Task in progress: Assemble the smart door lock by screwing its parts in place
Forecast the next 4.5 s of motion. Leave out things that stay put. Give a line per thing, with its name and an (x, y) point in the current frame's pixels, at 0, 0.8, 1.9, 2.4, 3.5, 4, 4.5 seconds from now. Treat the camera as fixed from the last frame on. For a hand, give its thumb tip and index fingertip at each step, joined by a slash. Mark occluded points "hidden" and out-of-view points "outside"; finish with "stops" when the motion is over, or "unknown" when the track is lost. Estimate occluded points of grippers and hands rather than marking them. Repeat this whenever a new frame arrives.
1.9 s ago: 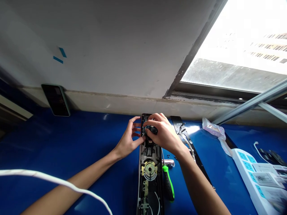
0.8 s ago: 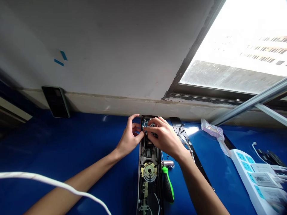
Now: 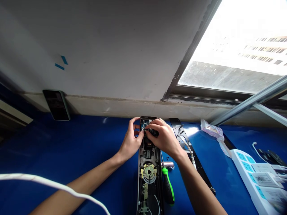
left hand: (145, 130)/(140, 119) (147, 129)/(143, 121) (147, 141)/(142, 121) (148, 141)/(142, 122) (147, 144)/(141, 122) stops

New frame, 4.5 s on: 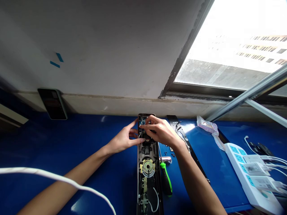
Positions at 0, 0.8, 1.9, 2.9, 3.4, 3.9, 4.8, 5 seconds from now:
left hand: (145, 140)/(140, 120) (146, 140)/(140, 119) (145, 140)/(140, 120) (146, 139)/(140, 120) (146, 141)/(140, 120) (144, 135)/(137, 113) (148, 143)/(146, 126) (147, 143)/(146, 128)
right hand: (147, 128)/(140, 128) (145, 126)/(143, 127) (144, 128)/(143, 129) (144, 127)/(143, 128) (143, 127)/(143, 127) (149, 126)/(148, 125) (150, 137)/(148, 134) (149, 138)/(149, 135)

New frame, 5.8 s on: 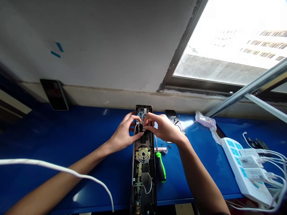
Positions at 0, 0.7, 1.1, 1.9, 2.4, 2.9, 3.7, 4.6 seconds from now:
green and black screwdriver: (159, 160) (159, 160) (159, 160) (159, 160) (159, 160) (178, 139) (186, 122) (177, 110)
small black screw: hidden hidden hidden hidden hidden hidden (167, 133) (145, 126)
left hand: (143, 132)/(142, 123) (143, 132)/(141, 124) (143, 134)/(143, 131) (144, 134)/(144, 131) (144, 136)/(139, 127) (157, 140)/(161, 138) (154, 132)/(158, 128) (143, 130)/(147, 129)
right hand: (146, 127)/(146, 127) (146, 127)/(145, 127) (149, 131)/(146, 132) (149, 132)/(144, 131) (159, 146)/(165, 148) (180, 144)/(179, 141) (182, 120)/(185, 111) (173, 104)/(183, 94)

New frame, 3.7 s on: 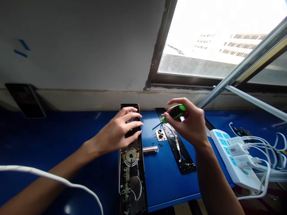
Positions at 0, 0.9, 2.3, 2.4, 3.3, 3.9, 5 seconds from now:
green and black screwdriver: (170, 116) (143, 100) (122, 93) (115, 92) (96, 103) (97, 99) (100, 100)
small black screw: (152, 130) (127, 124) (119, 119) (118, 118) (116, 122) (115, 124) hidden
left hand: (139, 130)/(144, 126) (128, 129)/(132, 128) (125, 123)/(129, 118) (125, 123)/(129, 117) (118, 129)/(120, 125) (122, 129)/(124, 128) (122, 132)/(124, 124)
right hand: (166, 114)/(168, 105) (151, 96)/(158, 84) (138, 100)/(145, 69) (134, 99)/(141, 69) (121, 116)/(110, 88) (129, 112)/(129, 74) (125, 113)/(128, 79)

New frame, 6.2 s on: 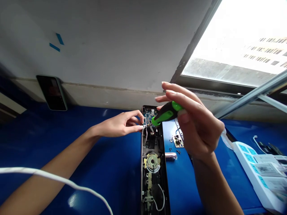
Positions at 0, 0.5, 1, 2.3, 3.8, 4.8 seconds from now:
green and black screwdriver: (161, 116) (163, 119) (165, 122) (160, 117) (163, 121) (184, 122)
left hand: (145, 129)/(142, 125) (145, 129)/(143, 125) (145, 129)/(143, 126) (145, 127)/(142, 126) (148, 125)/(143, 122) (177, 142)/(170, 143)
right hand: (180, 115)/(170, 94) (168, 123)/(171, 102) (164, 128)/(175, 103) (178, 116)/(171, 94) (158, 128)/(162, 108) (179, 120)/(181, 113)

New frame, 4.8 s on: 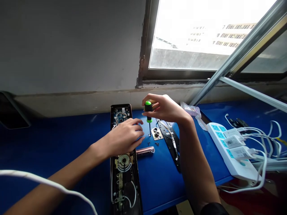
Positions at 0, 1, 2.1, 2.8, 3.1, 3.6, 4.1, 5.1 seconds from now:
green and black screwdriver: (149, 116) (151, 113) (142, 105) (131, 107) (125, 118) (118, 122) (112, 128) (115, 123)
small black screw: hidden (149, 136) (121, 139) (120, 135) (109, 138) (108, 139) (106, 140) (101, 143)
left hand: (145, 137)/(142, 139) (142, 135)/(141, 137) (125, 143)/(126, 143) (128, 138)/(127, 137) (128, 144)/(130, 134) (128, 143)/(131, 133) (121, 140)/(124, 126) (126, 142)/(129, 124)
right hand: (144, 115)/(145, 108) (147, 111)/(147, 103) (139, 94)/(148, 81) (130, 113)/(134, 72) (129, 126)/(118, 97) (123, 129)/(103, 109) (125, 132)/(102, 114) (133, 119)/(108, 100)

